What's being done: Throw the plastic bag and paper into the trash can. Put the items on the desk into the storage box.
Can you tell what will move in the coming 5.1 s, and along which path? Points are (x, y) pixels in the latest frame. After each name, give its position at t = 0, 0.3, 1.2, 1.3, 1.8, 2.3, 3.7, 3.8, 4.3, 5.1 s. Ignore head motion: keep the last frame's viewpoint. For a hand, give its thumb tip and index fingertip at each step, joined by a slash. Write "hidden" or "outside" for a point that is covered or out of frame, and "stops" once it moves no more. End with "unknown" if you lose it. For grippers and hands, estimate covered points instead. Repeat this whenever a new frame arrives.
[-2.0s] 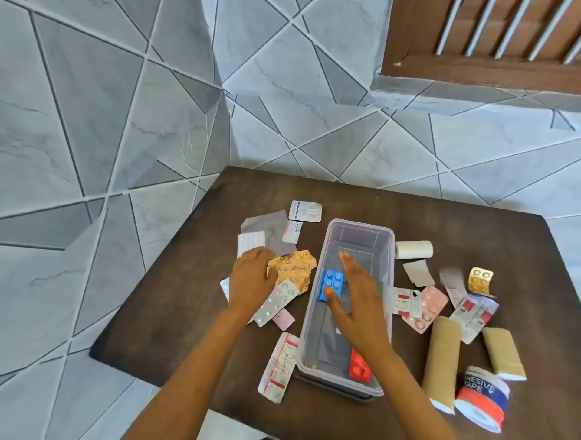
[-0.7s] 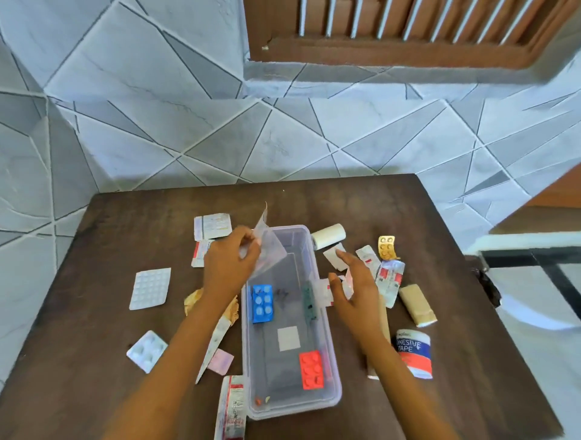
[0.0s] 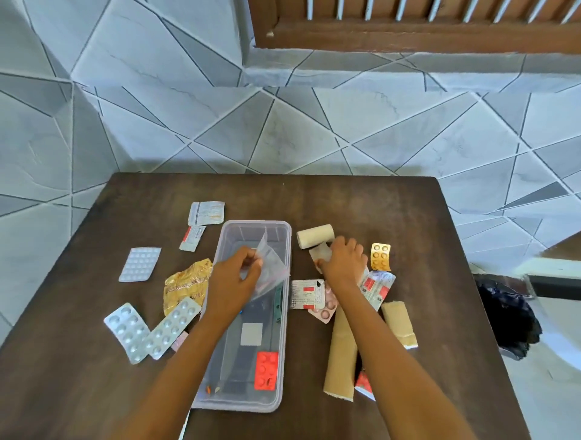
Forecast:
clear plastic bag: (268, 269) (264, 270) (532, 389) outside outside outside hidden hidden hidden hidden
small beige paper piece: (320, 255) (334, 260) outside outside outside outside (477, 320) (477, 320) (477, 320) hidden
left hand: (263, 260)/(258, 261) (253, 261)/(254, 264) (504, 347)/(520, 356) (578, 364)/outside outside (572, 283)/(575, 285) (577, 275)/(560, 258) outside outside outside
right hand: (321, 256)/(336, 244) (335, 261)/(336, 271) outside outside outside outside outside outside outside outside

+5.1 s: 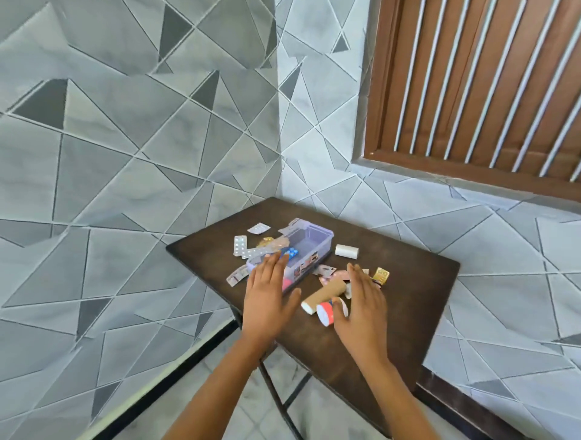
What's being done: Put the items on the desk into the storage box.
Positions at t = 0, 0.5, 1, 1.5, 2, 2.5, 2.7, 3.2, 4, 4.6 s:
long tan bandage roll: (322, 296) (322, 296) (326, 297) (328, 294) (276, 256) (274, 262) (272, 261) stops
short tan bandage roll: (364, 305) (364, 305) (359, 298) (371, 306) (284, 258) (273, 277) stops
adhesive tape roll: (330, 311) (330, 311) (330, 311) (330, 311) (330, 311) (330, 311) (330, 311) (330, 311) (293, 242) (305, 240)
long red-and-white blister strip: (238, 275) (238, 275) (238, 275) (238, 275) (238, 275) (239, 274) (240, 274) (242, 274) (272, 230) (303, 233)
left hand: (299, 286)/(284, 253) (281, 260)/(276, 237) (322, 282)/(326, 270) (327, 285)/(328, 271) (273, 250)/(277, 238) (264, 256)/(271, 256) (261, 262)/(268, 263) (245, 276)/(249, 264) (265, 227)/(271, 222) (298, 232)/(302, 234)
right hand: (335, 304)/(347, 271) (308, 276)/(324, 255) (350, 285)/(365, 279) (360, 296)/(375, 300) (285, 256)/(291, 244) (282, 271)/(281, 269) (279, 272)/(277, 271) (308, 305)/(336, 291) (283, 244)/(303, 230) (299, 239)/(310, 230)

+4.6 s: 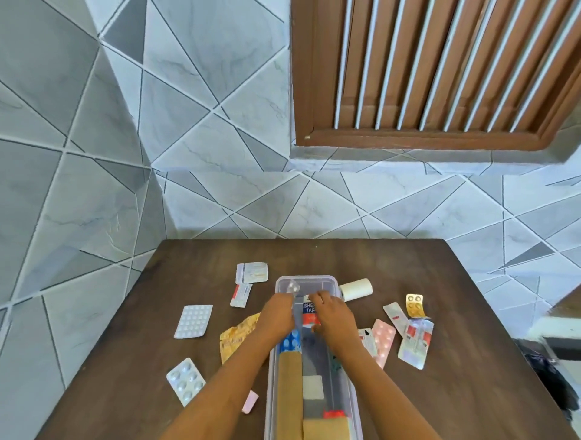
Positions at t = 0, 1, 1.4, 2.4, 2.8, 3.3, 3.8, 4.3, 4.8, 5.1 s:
long red-and-white blister strip: (294, 299) (296, 324) (296, 324) (296, 324) (296, 324) (296, 324) (296, 324) (296, 324) (296, 324) hidden
white gauze roll: (356, 289) (364, 287) (362, 293) (299, 298) (298, 304) stops
pink blister pack: (382, 341) (382, 341) (376, 343) (326, 329) (339, 372) (336, 373) (319, 384) stops
short silver blister pack with red print: (367, 342) (367, 342) (367, 342) (367, 342) (367, 342) (367, 342) (367, 342) (376, 331) (377, 317) (305, 310)
large silver blister pack with red print: (416, 343) (416, 343) (416, 343) (416, 343) (416, 343) (416, 343) (416, 343) (413, 340) (406, 326) (335, 320)
left hand: (296, 307)/(295, 303) (367, 297)/(368, 275) (358, 301)/(362, 276) (302, 315)/(300, 301) (288, 312)/(292, 299) (289, 311)/(292, 298) (293, 310)/(296, 300) (365, 330)/(365, 314) (368, 306)/(367, 316) (301, 300)/(299, 301)
right hand: (306, 319)/(310, 292) (384, 336)/(388, 309) (378, 350)/(375, 309) (330, 327)/(322, 310) (330, 348)/(330, 329) (340, 359)/(331, 332) (314, 351)/(320, 322) (417, 344)/(434, 335) (419, 325)/(419, 320) (342, 320)/(347, 304)

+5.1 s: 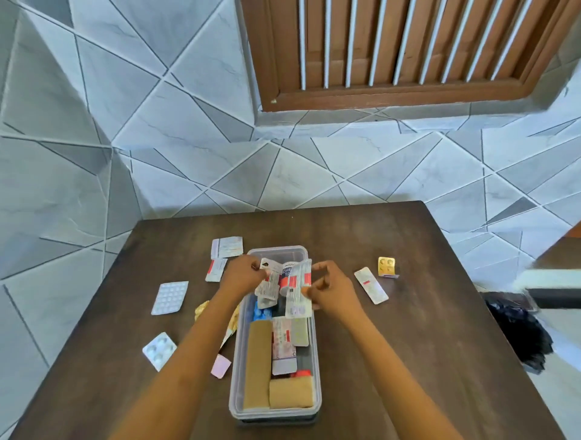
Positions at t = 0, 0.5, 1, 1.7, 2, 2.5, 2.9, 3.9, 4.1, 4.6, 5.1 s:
short silver blister pack with red print: (269, 281) (250, 308) (258, 309) hidden hidden hidden hidden hidden hidden hidden hidden
large silver blister pack with red print: (299, 289) (284, 300) (285, 323) (292, 320) stops
narrow white blister strip: (370, 285) (370, 285) (370, 285) (370, 285) (374, 289) (359, 281) (262, 289) (273, 327) stops
small gold blister pack: (387, 267) (387, 267) (387, 267) (387, 267) (387, 269) (377, 267) (300, 298) (285, 348) stops
wide silver blister pack: (160, 350) (160, 350) (160, 350) (160, 350) (160, 350) (160, 350) (160, 350) (160, 350) (175, 371) (175, 361) (161, 339)
long silver blister pack: (206, 349) (206, 349) (206, 349) (206, 349) (206, 349) (206, 349) (206, 349) (206, 349) (206, 349) (205, 374) (200, 368)
left hand: (266, 272)/(264, 273) (246, 300)/(250, 285) (259, 299)/(259, 281) (335, 270)/(333, 266) (367, 288)/(373, 265) (347, 268)/(344, 269) (252, 300)/(251, 284) (222, 321)/(227, 314) (177, 344)/(172, 324) (152, 346)/(160, 332) (135, 327)/(139, 316)
right hand: (304, 289)/(309, 273) (289, 313)/(288, 294) (289, 331)/(287, 312) (378, 283)/(380, 267) (392, 277)/(400, 252) (386, 273)/(384, 273) (311, 295)/(308, 295) (274, 316)/(274, 295) (215, 327)/(210, 306) (205, 345)/(199, 339) (202, 352)/(197, 341)

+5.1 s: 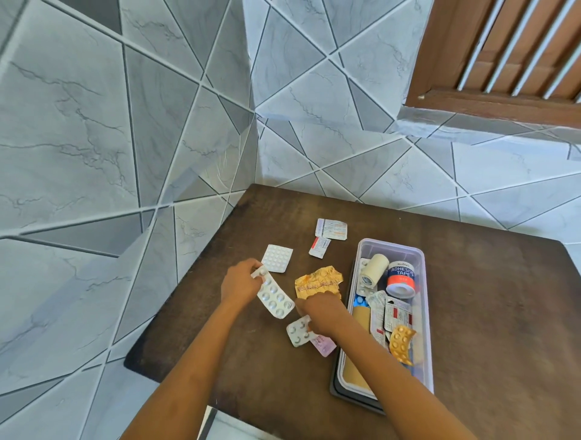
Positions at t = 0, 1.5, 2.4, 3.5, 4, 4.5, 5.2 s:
wide silver blister pack: (272, 292) (378, 301) (377, 296) stops
long silver blister pack: (302, 330) (402, 322) (405, 314) (405, 314) (405, 314) (405, 314) hidden
white blister pack of tiny pills: (277, 259) hidden (279, 257) (359, 290) (357, 322) (373, 367) (369, 364)
crumpled gold foil pill strip: (319, 284) (319, 284) (308, 295) (398, 325) (384, 336) (384, 327) (388, 335)
small pink pill strip: (323, 344) (323, 344) (323, 344) (323, 344) (323, 344) (323, 344) (322, 308)
left hand: (259, 275)/(262, 267) (381, 320)/(368, 319) (281, 262)/(276, 243) (350, 290)/(349, 261) (352, 317)/(353, 290) (367, 362)/(366, 339) (321, 307)/(314, 316)
right hand: (309, 317)/(304, 305) (402, 327)/(396, 313) (316, 294)/(313, 260) (420, 318)/(425, 309) (394, 346)/(398, 315) (400, 343)/(400, 313) (391, 316)/(401, 285)

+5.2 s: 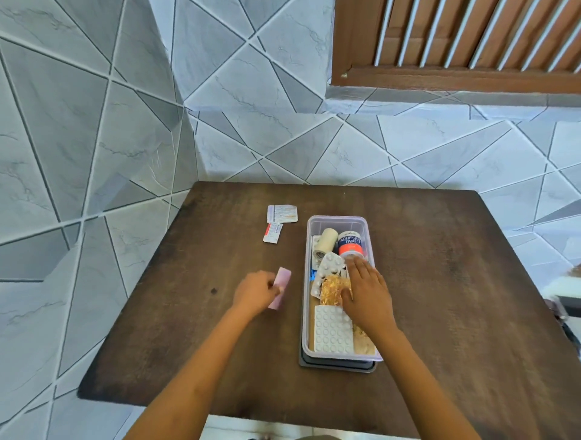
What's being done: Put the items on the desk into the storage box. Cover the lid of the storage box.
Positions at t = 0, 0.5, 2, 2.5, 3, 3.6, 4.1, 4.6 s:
small pink pill strip: (280, 288) (359, 276) hidden (352, 266) hidden hidden hidden hidden
small white pill strip with red stripe: (272, 232) (272, 232) (259, 228) (267, 218) (326, 254) (326, 257) stops
white blister pack with purple stripe: (282, 213) (282, 213) (276, 210) (306, 199) (356, 271) (354, 273) stops
clear plastic storage box: (340, 289) (340, 289) (340, 289) (340, 289) (340, 289) (340, 289) (342, 290) (280, 278)
left hand: (279, 287)/(274, 297) (355, 270)/(354, 259) (262, 234)/(258, 215) (259, 216)/(263, 201) (320, 254)/(325, 246) (327, 265)/(330, 250) (313, 290)/(305, 282) (254, 277)/(249, 275)
right hand: (342, 281)/(347, 251) (370, 293)/(376, 266) (281, 215)/(288, 199) (315, 196)/(317, 198) (363, 265)/(366, 252) (351, 277)/(366, 254) (375, 296)/(374, 277) (312, 279)/(308, 264)

